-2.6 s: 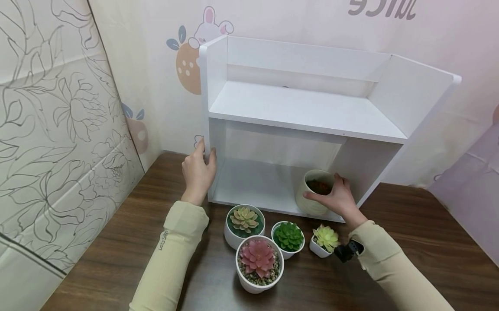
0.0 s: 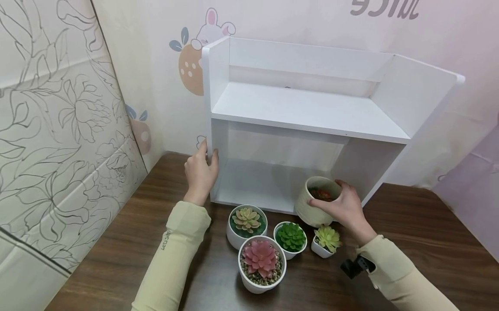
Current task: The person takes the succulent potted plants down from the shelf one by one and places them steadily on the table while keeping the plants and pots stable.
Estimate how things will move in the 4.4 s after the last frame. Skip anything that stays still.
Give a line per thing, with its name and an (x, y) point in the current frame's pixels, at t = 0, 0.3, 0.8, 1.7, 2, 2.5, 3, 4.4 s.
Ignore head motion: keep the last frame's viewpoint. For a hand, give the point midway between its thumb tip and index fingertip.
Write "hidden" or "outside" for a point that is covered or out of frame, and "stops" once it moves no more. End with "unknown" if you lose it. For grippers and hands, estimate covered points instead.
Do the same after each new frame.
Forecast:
cream ribbed pot with red succulent: (318, 201) (317, 201) (318, 202) (325, 206) (327, 207) (330, 213) (333, 220) (340, 253)
right hand: (332, 191) (332, 190) (333, 191) (340, 193) (342, 195) (343, 202) (345, 208) (350, 241)

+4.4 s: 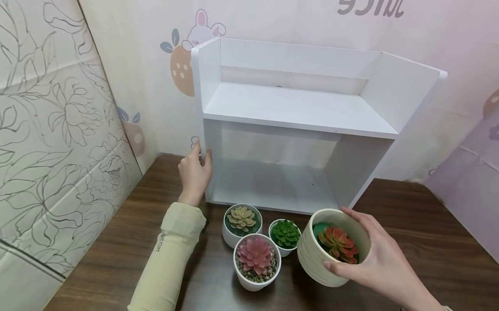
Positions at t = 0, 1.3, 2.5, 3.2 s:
cream ribbed pot with red succulent: (332, 247) (328, 271) (321, 268) (318, 267)
right hand: (341, 236) (332, 262) (326, 256) (324, 254)

